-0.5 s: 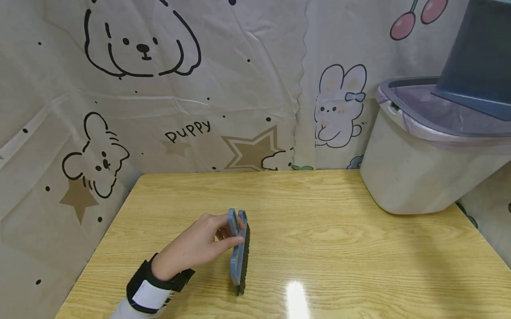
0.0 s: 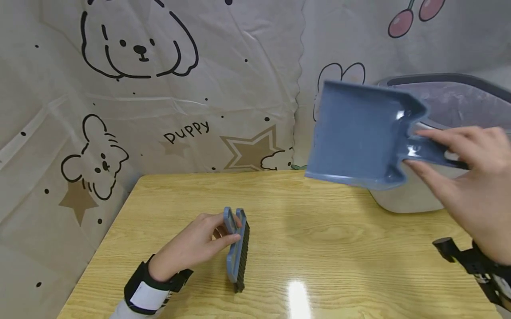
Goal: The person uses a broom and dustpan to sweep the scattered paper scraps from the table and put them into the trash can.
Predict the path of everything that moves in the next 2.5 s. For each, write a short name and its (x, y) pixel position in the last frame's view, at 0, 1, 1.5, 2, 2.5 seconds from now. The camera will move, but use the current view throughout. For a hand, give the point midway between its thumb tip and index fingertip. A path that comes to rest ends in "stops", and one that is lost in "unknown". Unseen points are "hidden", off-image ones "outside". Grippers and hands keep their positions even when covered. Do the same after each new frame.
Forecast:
small blue hand broom: (237, 249) (237, 248) (233, 228) (272, 235) (273, 243)
blue plastic dustpan: hidden (279, 246) (279, 249) (279, 254) (289, 260)
left hand: (238, 230) (236, 229) (227, 216) (250, 238) (271, 257)

